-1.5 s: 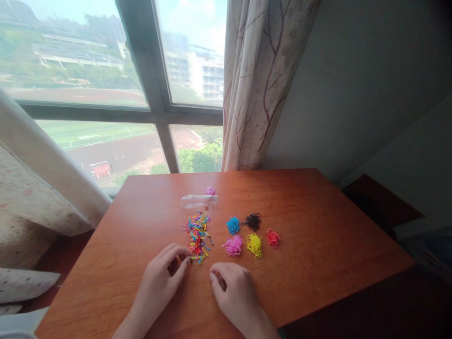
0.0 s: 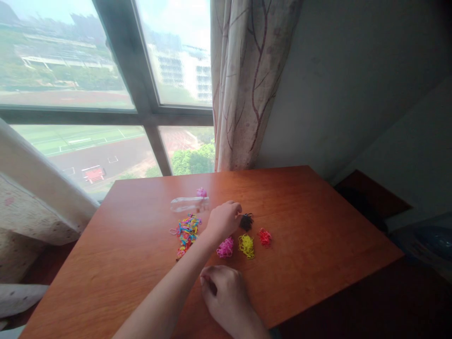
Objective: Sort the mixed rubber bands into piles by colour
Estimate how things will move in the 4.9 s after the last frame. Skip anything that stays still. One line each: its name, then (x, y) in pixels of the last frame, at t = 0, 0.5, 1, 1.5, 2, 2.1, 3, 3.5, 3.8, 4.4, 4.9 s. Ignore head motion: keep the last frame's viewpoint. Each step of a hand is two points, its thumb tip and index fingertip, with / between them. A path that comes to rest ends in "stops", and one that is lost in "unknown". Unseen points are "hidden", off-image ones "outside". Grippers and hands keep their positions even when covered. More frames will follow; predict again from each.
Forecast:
blue rubber band: (190, 267) (190, 267) (190, 267) (192, 265) (212, 246) (225, 233) (228, 223) hidden hidden hidden hidden
left hand: (238, 215)/(240, 215) (199, 234)/(202, 234) (177, 262)/(169, 273) (174, 263)/(172, 268) (174, 265)/(172, 271) stops
right hand: (207, 280)/(202, 286) (208, 282)/(202, 287) (194, 275)/(196, 272) (199, 266)/(196, 269) (215, 248)/(214, 255) (229, 234)/(227, 239) (233, 225)/(233, 229) (234, 233)/(232, 237) (242, 235)/(240, 234) (238, 229)/(238, 233) (234, 227)/(233, 230)

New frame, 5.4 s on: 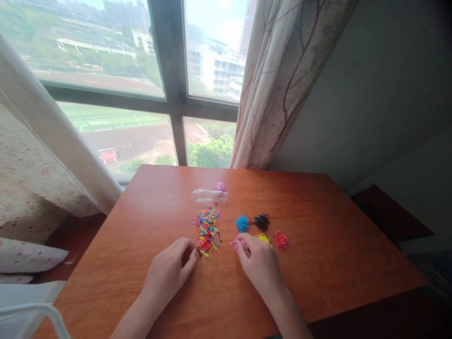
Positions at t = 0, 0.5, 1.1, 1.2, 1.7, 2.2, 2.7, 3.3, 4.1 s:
yellow rubber band: hidden (214, 249) (213, 252) (218, 256) (267, 255) hidden hidden hidden hidden
black rubber band: hidden hidden hidden hidden hidden hidden hidden (199, 255) (268, 213)
left hand: (195, 252)/(194, 256) (196, 250)/(198, 248) (196, 251)/(198, 250) (195, 251)/(198, 250) (196, 251)/(199, 250) (196, 252)/(199, 251) (198, 254)/(202, 254) (195, 255)/(195, 258) (264, 215)/(263, 218)
right hand: (242, 241)/(237, 245) (223, 264)/(220, 273) (219, 260)/(215, 263) (225, 263)/(221, 269) (274, 260)/(269, 262) (273, 257)/(268, 256) (233, 276)/(229, 283) (233, 274)/(229, 281) (232, 272)/(228, 277)

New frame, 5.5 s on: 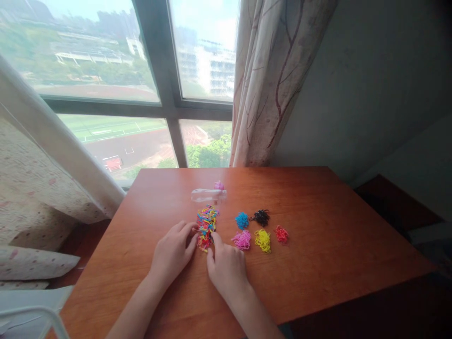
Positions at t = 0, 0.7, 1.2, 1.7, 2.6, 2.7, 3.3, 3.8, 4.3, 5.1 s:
red rubber band: hidden (210, 243) (228, 254) (285, 238) (282, 236) (283, 235) hidden hidden hidden hidden
red rubber band: hidden hidden (199, 254) (199, 254) (199, 254) (199, 254) (199, 254) (199, 254) (198, 253) (250, 224)
left hand: (196, 235)/(198, 231) (196, 239)/(196, 238) (195, 235)/(196, 235) (195, 232)/(197, 230) (195, 232)/(197, 225) (194, 232)/(197, 225) (193, 234)/(198, 225) (191, 235)/(195, 231) (195, 257)/(196, 260) (248, 230)/(250, 234)
right hand: (213, 252)/(212, 236) (214, 246)/(211, 249) (235, 259)/(231, 261) (291, 243)/(290, 243) (287, 239)/(287, 240) (286, 238)/(286, 239) (292, 236)/(290, 234) (287, 241)/(285, 237) (223, 253)/(216, 253) (217, 261)/(212, 257)

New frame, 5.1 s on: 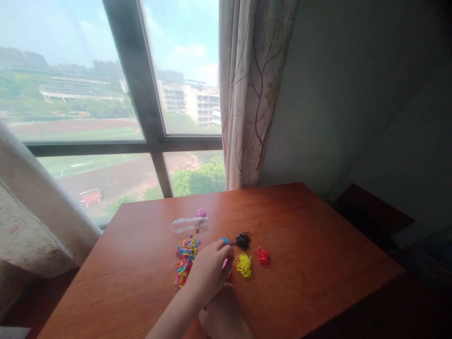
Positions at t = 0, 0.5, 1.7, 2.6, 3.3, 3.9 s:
red rubber band: (232, 250) (264, 251) hidden hidden hidden hidden
blue rubber band: hidden hidden hidden hidden (196, 277) (205, 269)
left hand: (228, 257)/(231, 261) (259, 252)/(260, 256) (176, 282)/(181, 280) (174, 280)/(179, 278) (173, 283)/(180, 279) (172, 283)/(180, 279)
right hand: (201, 299)/(195, 294) (205, 299)/(195, 299) (267, 261)/(265, 262) (262, 269)/(262, 267) (204, 283)/(197, 283) (214, 273)/(209, 279)

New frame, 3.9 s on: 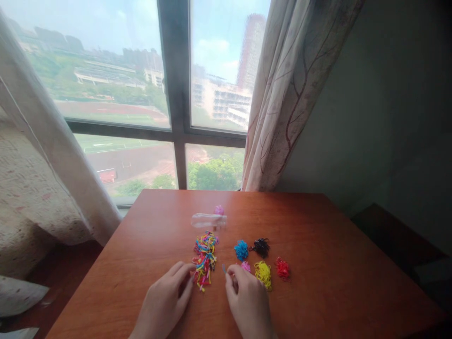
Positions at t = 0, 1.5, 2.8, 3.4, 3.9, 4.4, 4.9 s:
pink rubber band: hidden hidden hidden (209, 290) (229, 281) (250, 273) hidden
left hand: (191, 278)/(198, 274) (198, 263)/(202, 251) (188, 278)/(196, 266) (188, 287)/(191, 279) stops
right hand: (233, 276)/(228, 281) (226, 302)/(220, 309) (228, 304)/(221, 310) (217, 295)/(211, 296) (236, 284)/(231, 290) (254, 274)/(250, 279) (229, 300)/(224, 311)

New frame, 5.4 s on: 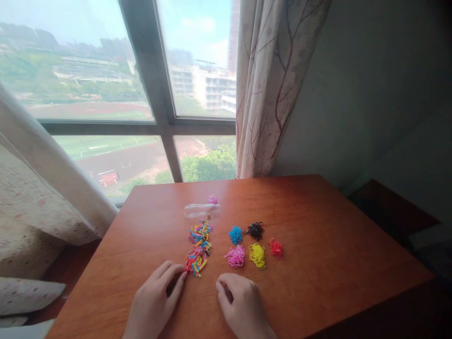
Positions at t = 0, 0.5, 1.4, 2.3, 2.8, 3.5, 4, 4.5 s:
red rubber band: (187, 268) (188, 266) (199, 265) (199, 266) (199, 265) (198, 267) (211, 270) (280, 252)
left hand: (187, 276)/(187, 277) (188, 270)/(189, 275) (197, 269)/(197, 275) (195, 269)/(195, 275) (196, 270)/(196, 275) (195, 271)/(196, 276) (193, 269)/(196, 267) (191, 268)/(195, 265)
right hand: (223, 284)/(220, 294) (223, 284)/(220, 294) (208, 268)/(203, 272) (209, 267)/(206, 275) (208, 268)/(204, 277) (208, 271)/(202, 279) (221, 275)/(213, 284) (285, 258)/(281, 257)

